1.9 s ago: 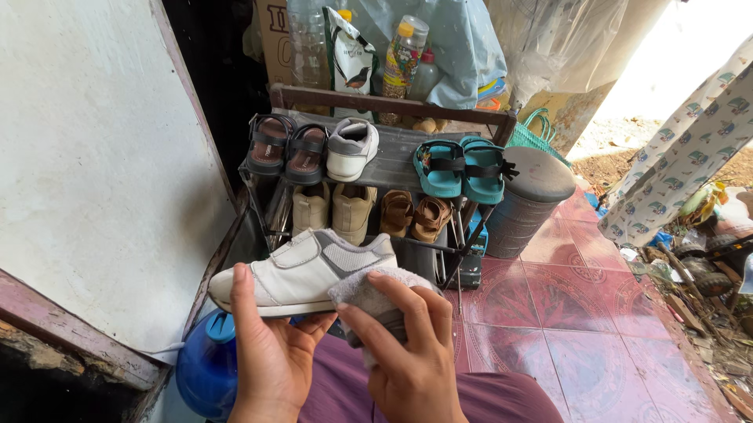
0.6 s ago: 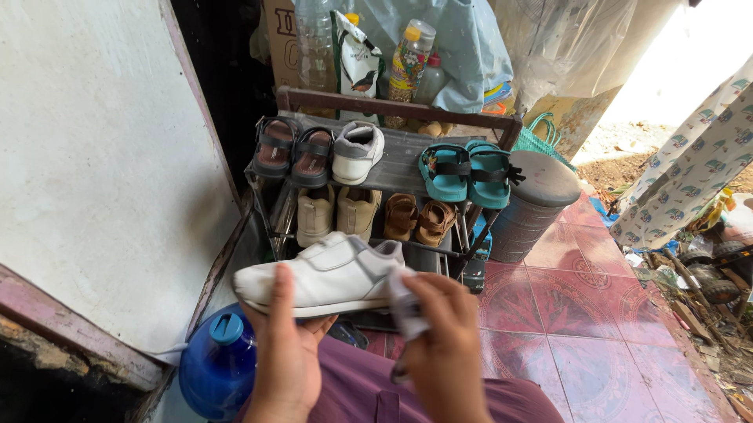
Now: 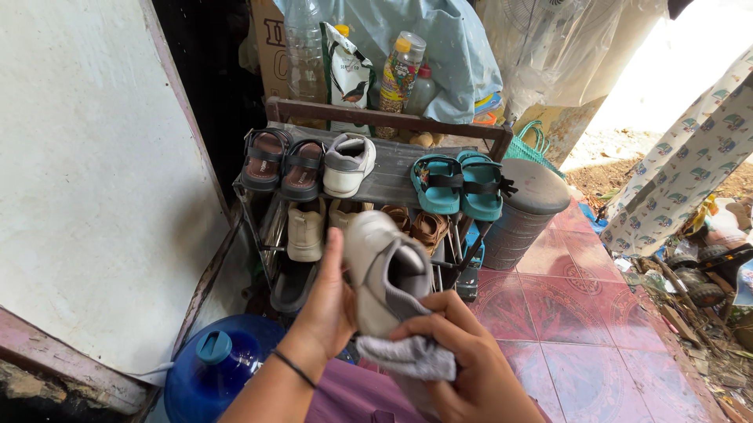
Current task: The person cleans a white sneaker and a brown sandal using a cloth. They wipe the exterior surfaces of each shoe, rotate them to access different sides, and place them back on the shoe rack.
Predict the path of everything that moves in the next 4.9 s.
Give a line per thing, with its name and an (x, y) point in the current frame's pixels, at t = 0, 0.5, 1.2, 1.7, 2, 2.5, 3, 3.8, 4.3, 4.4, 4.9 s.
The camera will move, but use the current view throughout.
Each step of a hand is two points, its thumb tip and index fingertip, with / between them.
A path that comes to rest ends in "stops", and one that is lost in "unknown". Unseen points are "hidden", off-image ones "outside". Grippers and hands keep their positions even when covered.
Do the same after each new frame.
white sneaker with gray trim: (384, 270) (396, 168) (394, 159) (396, 181) stops
white sneaker with gray trim: (348, 163) (348, 163) (353, 151) (353, 153) (360, 117) (347, 171) (366, 256) (375, 259) (376, 265) (372, 275) (348, 252)
gray cleaning cloth: (406, 356) (391, 211) (391, 191) (396, 219) (389, 290) (426, 296) (415, 268) (405, 282) (401, 289) (406, 281) (351, 321)
left hand: (330, 234)/(381, 243) (357, 241)/(362, 244) (355, 190)/(350, 156) (350, 174)/(347, 155) (363, 164)/(344, 137) (339, 198)/(323, 187) (353, 293)/(332, 297) (365, 319)/(344, 316) (363, 323)/(342, 316) (363, 320)/(343, 319) (325, 301)/(330, 299)
right hand: (420, 369)/(401, 340) (398, 227)/(396, 204) (408, 192)/(401, 167) (412, 226)/(409, 200) (409, 295)/(401, 260) (442, 293)/(441, 268) (432, 281)/(412, 243) (430, 302)/(413, 256) (430, 311)/(408, 273) (420, 306)/(404, 271) (379, 356)/(348, 316)

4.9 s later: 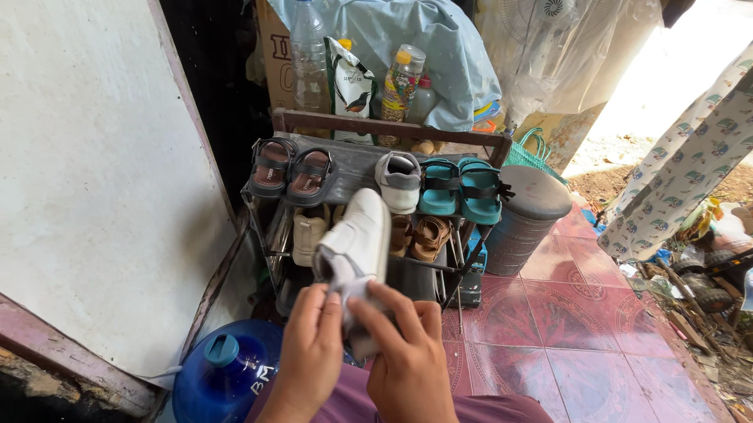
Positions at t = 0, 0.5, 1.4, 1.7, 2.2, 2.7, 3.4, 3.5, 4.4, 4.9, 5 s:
white sneaker with gray trim: (355, 247) (359, 255) (385, 270) (365, 280) (358, 290) (340, 283) (352, 282) (353, 281) (355, 276) (348, 266) (332, 256)
gray cleaning cloth: (359, 311) (379, 305) (411, 301) (446, 318) (437, 321) (414, 321) (420, 299) (401, 298) (418, 326) (394, 304) (404, 323)
left hand: (334, 292)/(338, 292) (355, 296)/(370, 287) (359, 263)/(378, 283) (316, 265)/(337, 281) (298, 280)/(319, 286) (276, 279)/(295, 280) (294, 271)/(317, 275) (308, 276)/(335, 276) (331, 277)/(356, 288) (317, 270)/(369, 278) (304, 259)/(352, 291)
right hand: (386, 345)/(356, 305) (392, 338)/(370, 302) (431, 336)/(416, 290) (459, 335)/(453, 287) (450, 341)/(444, 297) (434, 340)/(415, 302) (438, 333)/(426, 283) (426, 332)/(407, 288) (419, 341)/(404, 315) (402, 332)/(380, 299) (417, 345)/(391, 312)

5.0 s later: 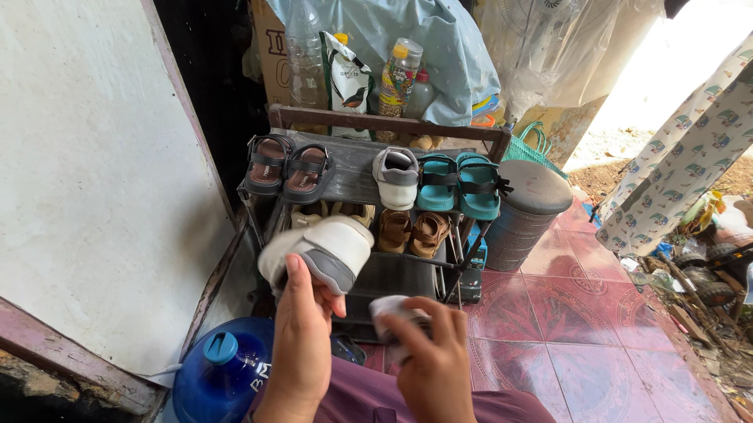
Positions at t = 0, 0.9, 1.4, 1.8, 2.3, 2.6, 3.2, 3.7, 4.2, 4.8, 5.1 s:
white sneaker with gray trim: (320, 254) (304, 256) (356, 272) (370, 262) (406, 278) (379, 299) (352, 290) (351, 293) (357, 297) (368, 307) (364, 309)
gray cleaning cloth: (394, 320) (420, 330) (387, 299) (413, 304) (460, 293) (434, 300) (409, 297) (402, 299) (416, 301) (423, 268) (373, 277)
left hand: (290, 258)/(341, 288) (316, 316)/(317, 300) (360, 333)/(343, 308) (354, 334)/(356, 319) (381, 314)/(343, 278) (345, 297)/(377, 309) (325, 296)/(343, 294) (321, 297)/(340, 301) (326, 300)/(344, 302) (351, 310)/(362, 306) (363, 315)/(357, 295)
right hand: (407, 341)/(381, 309) (440, 347)/(424, 305) (409, 327)/(388, 285) (431, 290)/(433, 262) (435, 300)/(459, 272) (414, 316)/(427, 275) (432, 324)/(407, 275) (423, 326)/(403, 275) (443, 308)/(419, 286) (432, 288)/(413, 252) (396, 315)/(363, 287)

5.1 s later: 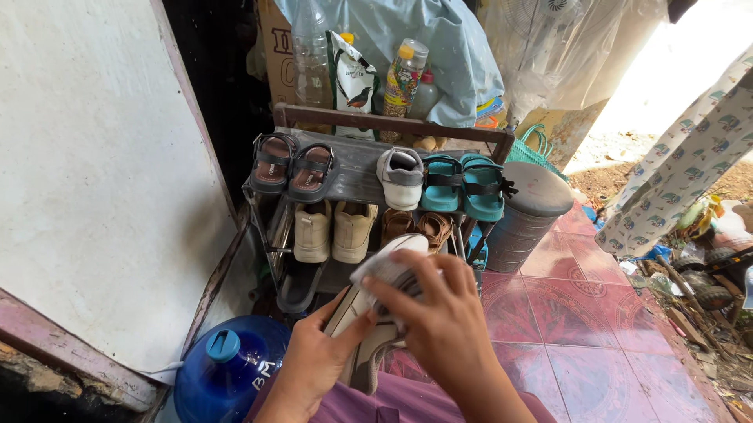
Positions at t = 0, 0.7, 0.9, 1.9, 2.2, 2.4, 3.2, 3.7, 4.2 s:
white sneaker with gray trim: (372, 308) (364, 297) (354, 287) (350, 282) (355, 291) (343, 289) (331, 280) (332, 283) (345, 282)
gray cleaning cloth: (382, 276) (418, 291) (419, 315) (417, 304) (408, 289) (391, 315) (386, 309) (406, 295) (420, 278)
left hand: (371, 314)/(365, 293) (320, 296)/(359, 293) (307, 285)/(348, 286) (319, 303)/(362, 308) (328, 306)/(368, 313) (318, 312)/(360, 314) (301, 292)/(351, 298) (305, 298)/(351, 303) (326, 306)/(357, 305)
right hand: (405, 314)/(373, 286) (435, 301)/(415, 271) (436, 313)/(421, 280) (433, 325)/(411, 280) (427, 312)/(408, 265) (414, 339)/(381, 290) (397, 327)/(376, 295) (429, 323)/(402, 280) (441, 309)/(424, 257)

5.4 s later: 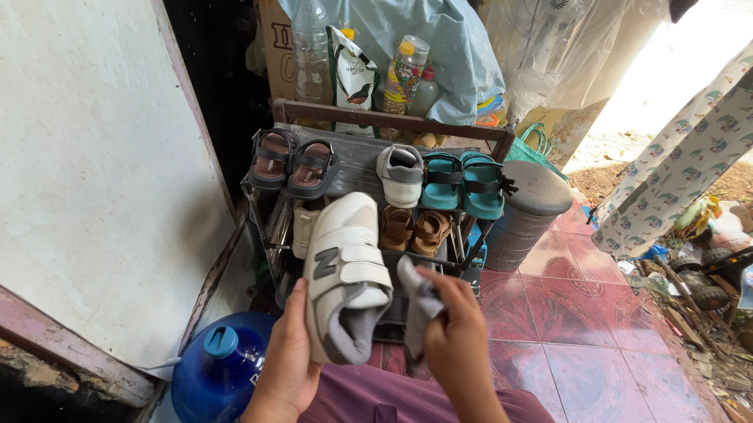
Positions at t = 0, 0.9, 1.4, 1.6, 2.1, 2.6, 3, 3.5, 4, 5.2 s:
white sneaker with gray trim: (347, 277) (368, 283) (371, 300) (386, 311) (386, 312) (379, 300) (375, 300) (363, 295) (358, 296) (364, 307)
gray cleaning cloth: (418, 308) (360, 303) (367, 281) (422, 247) (424, 255) (416, 265) (415, 260) (381, 244) (382, 253) (389, 256)
left hand: (297, 286)/(329, 284) (329, 299)/(354, 304) (340, 300)/(357, 303) (348, 302)/(358, 327) (350, 307)/(359, 297) (340, 301)/(351, 315) (337, 302)/(348, 295) (322, 298)/(342, 313) (321, 296)/(340, 316) (330, 306)/(338, 287)
right hand: (445, 315)/(421, 273) (377, 341)/(347, 310) (390, 314)/(357, 292) (441, 260)/(413, 224) (451, 278)/(416, 237) (441, 285)/(416, 248) (427, 276)/(407, 245) (403, 295)/(362, 258) (401, 282)/(366, 254) (405, 287)/(376, 250)

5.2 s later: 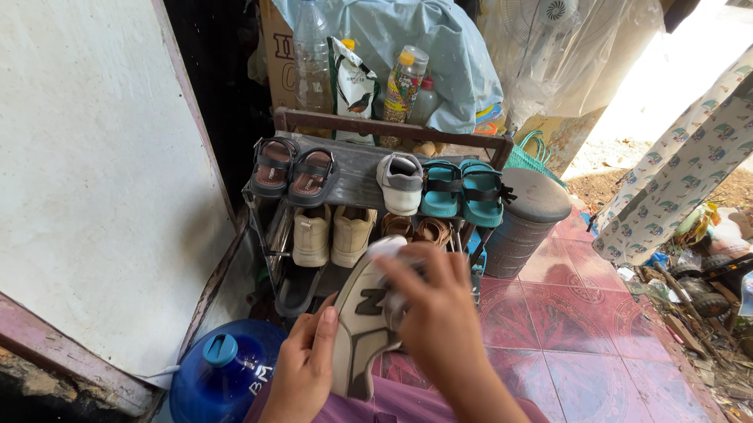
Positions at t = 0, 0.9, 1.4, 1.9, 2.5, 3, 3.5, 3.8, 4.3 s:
white sneaker with gray trim: (365, 315) (352, 296) (342, 295) (326, 289) (330, 295) (325, 295) (313, 283) (319, 270) (316, 259)
gray cleaning cloth: (391, 264) (419, 267) (401, 286) (368, 323) (380, 295) (377, 297) (353, 342) (388, 347) (397, 326)
left hand: (331, 313)/(338, 294) (355, 346)/(351, 303) (320, 323)/(354, 322) (299, 308)/(336, 311) (298, 305)/(345, 308) (297, 303)/(344, 305) (301, 305)/(328, 297) (282, 290)/(326, 281) (319, 294)/(294, 269)
right hand: (406, 295)/(377, 257) (445, 276)/(428, 229) (428, 294)/(406, 243) (394, 342)/(367, 291) (406, 324)/(381, 273) (401, 326)/(373, 275) (378, 365)/(347, 328) (411, 360)/(390, 310) (419, 346)/(401, 292)

